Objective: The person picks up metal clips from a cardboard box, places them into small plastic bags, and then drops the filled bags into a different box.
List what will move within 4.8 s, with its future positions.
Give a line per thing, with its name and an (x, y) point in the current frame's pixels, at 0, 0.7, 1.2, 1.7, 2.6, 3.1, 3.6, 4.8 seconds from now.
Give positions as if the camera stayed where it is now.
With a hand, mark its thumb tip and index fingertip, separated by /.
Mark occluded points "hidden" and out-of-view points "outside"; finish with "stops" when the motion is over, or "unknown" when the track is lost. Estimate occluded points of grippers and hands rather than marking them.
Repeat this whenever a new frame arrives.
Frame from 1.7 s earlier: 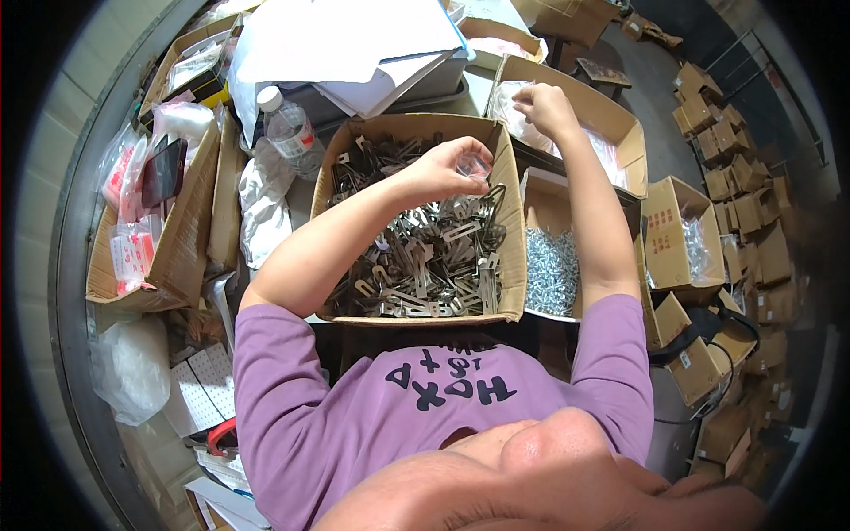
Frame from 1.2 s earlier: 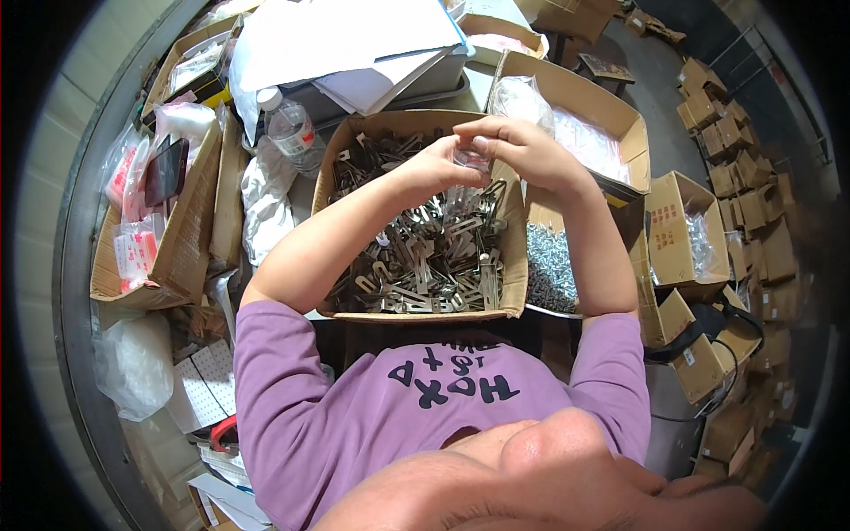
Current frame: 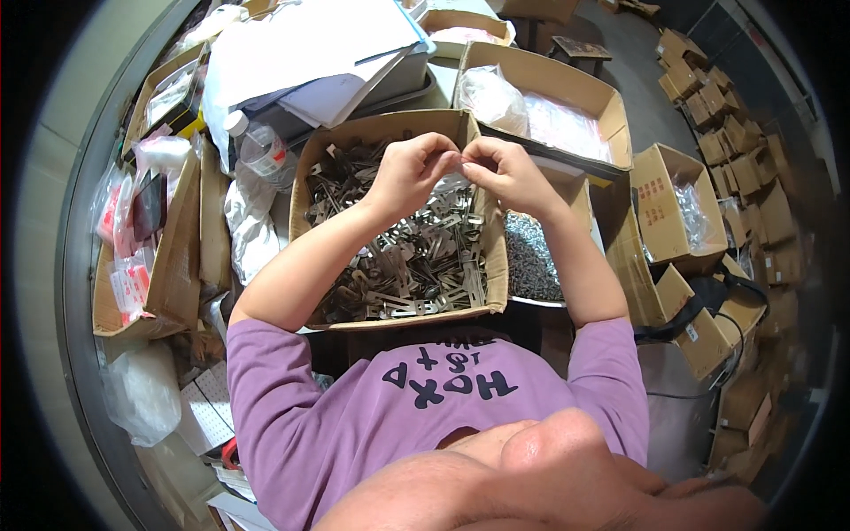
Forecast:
small clear plastic bag: (454, 178) (534, 162) hidden hidden hidden hidden hidden hidden
small clear plastic bag: hidden hidden hidden (548, 108) (451, 170) (449, 163) (462, 182) (436, 144)
left hand: (453, 157)/(450, 157) (438, 141)/(437, 136) (446, 157)/(442, 136) (455, 164)/(453, 149) (446, 141)/(441, 146) (456, 166)/(441, 157) (457, 183)/(465, 149) (444, 160)/(436, 139)
right hand: (465, 171)/(465, 164) (582, 149)/(586, 154) (571, 129)/(564, 118) (557, 111)/(559, 106) (479, 181)/(472, 168) (479, 182)/(470, 158) (463, 221)/(457, 193) (450, 286)/(446, 277)

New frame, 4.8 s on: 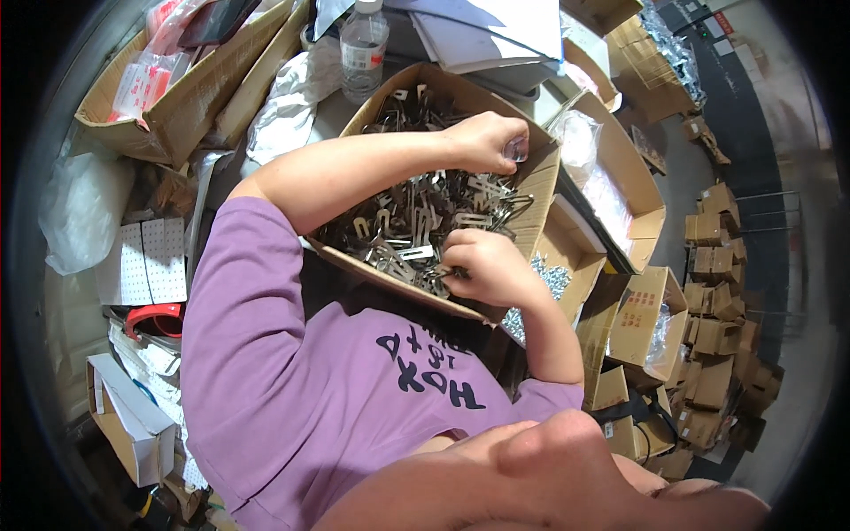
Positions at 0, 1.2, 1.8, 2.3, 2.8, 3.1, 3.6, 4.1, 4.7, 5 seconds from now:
small clear plastic bag: (515, 150) (521, 187) (520, 179) (519, 166) (522, 173) (519, 190) (525, 186) (524, 170) stops
bunch of slotted metal clips: (449, 272) (544, 169) (533, 159) (530, 146) (532, 159) (527, 173) (529, 177) hidden hidden hidden
left hand: (512, 167)/(518, 146) (518, 225)/(534, 201) (522, 214)/(533, 193) (526, 197)/(536, 173) (527, 207)/(537, 183) (522, 225)/(536, 202) (527, 221)/(539, 201) (526, 200)/(541, 177) stops
right hand: (454, 276)/(455, 267) (540, 197)/(547, 188) (565, 212)/(566, 198) (543, 262)/(542, 257) (557, 253)/(562, 250) (540, 197)/(546, 189) (557, 159)/(558, 150) (568, 141)/(561, 137) (565, 147)/(557, 138) (568, 150)/(561, 140)

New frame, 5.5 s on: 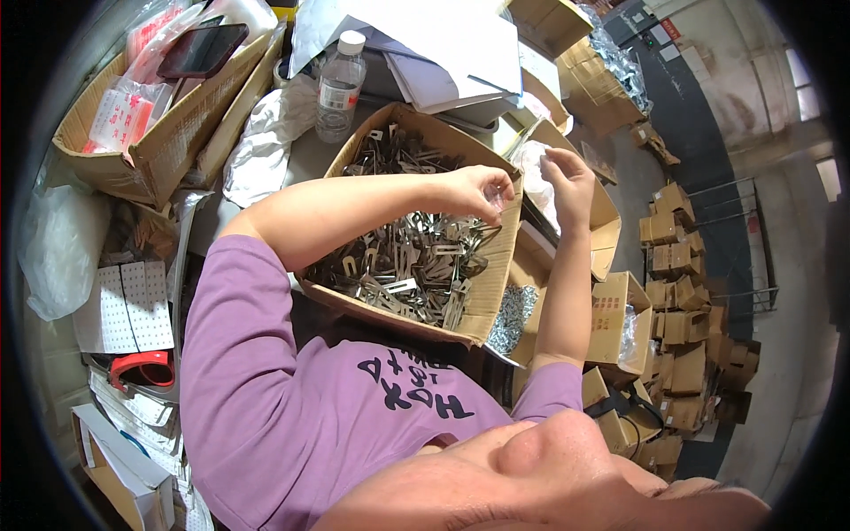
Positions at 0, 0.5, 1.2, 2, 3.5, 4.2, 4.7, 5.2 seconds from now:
small clear plastic bag: (493, 195) (499, 210) (505, 222) hidden hidden hidden hidden hidden
small clear plastic bag: hidden hidden hidden hidden (506, 201) (479, 145) (484, 150) (484, 184)
bunch of slotted metal clips: hidden hidden hidden hidden hidden hidden (418, 230) (501, 215)
left hand: (497, 226)/(509, 203) (502, 227)/(517, 209) (509, 208)/(504, 212) (502, 221)/(503, 209) (503, 208)/(501, 195) (485, 167)/(488, 133) (488, 173)/(491, 141) (496, 199)/(502, 173)
right hand: (545, 166)/(544, 155) (512, 225)/(515, 217) (518, 237)/(520, 238) (557, 228)/(554, 220) (512, 225)/(516, 207) (450, 260)/(450, 240) (426, 244)/(420, 227) (514, 216)/(511, 210)

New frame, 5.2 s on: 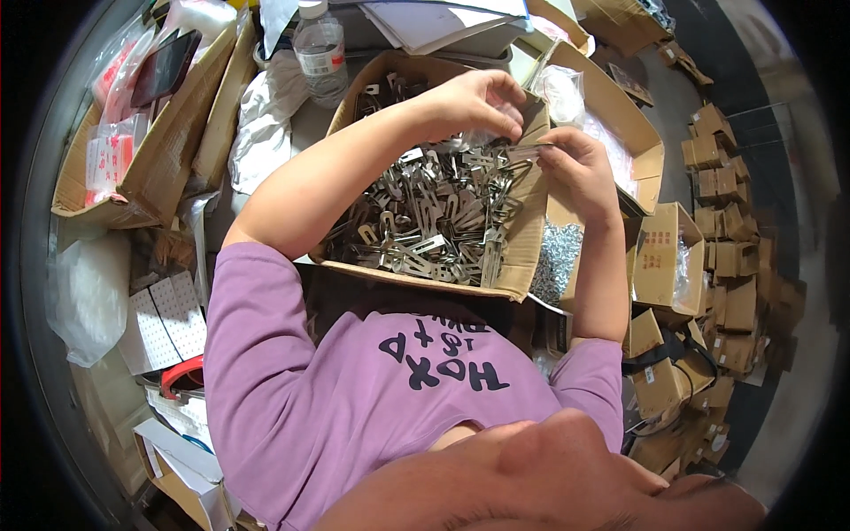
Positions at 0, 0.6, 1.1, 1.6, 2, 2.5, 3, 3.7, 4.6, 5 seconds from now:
small clear plastic bag: (502, 119) (518, 133) (518, 151) (512, 153) (508, 175) (515, 166) (518, 146) (516, 138) (524, 138) (518, 159)
bunch of slotted metal clips: (527, 151) (538, 141) (522, 154) hidden hidden hidden hidden hidden (516, 148) (511, 164)
left hand: (517, 135)/(521, 105) (522, 153)/(537, 123) (525, 174)/(539, 133) (520, 178)/(538, 139) (510, 199)/(527, 159) (519, 197)/(537, 157) (521, 175)/(536, 137) (521, 165)/(532, 126) (533, 127)/(532, 125) (531, 140)/(527, 142)
right hand: (542, 151)/(537, 145) (562, 139)/(560, 130) (559, 153)/(554, 151) (541, 216)/(540, 209) (553, 192)/(556, 187) (553, 90)/(547, 81) (555, 104)/(550, 102) (557, 129)/(551, 123) (546, 142)/(549, 141) (536, 153)/(537, 152)

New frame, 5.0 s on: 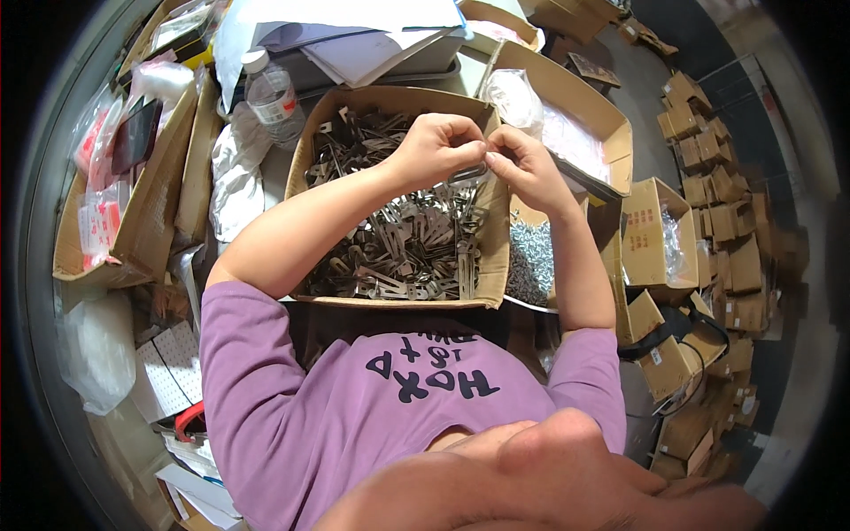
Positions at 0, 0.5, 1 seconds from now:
small clear plastic bag: (473, 167) (628, 171) hidden
bunch of slotted metal clips: (467, 174) (610, 182) hidden
right hand: (488, 158)/(491, 156) (642, 165)/(643, 179) (574, 163)/(576, 162)

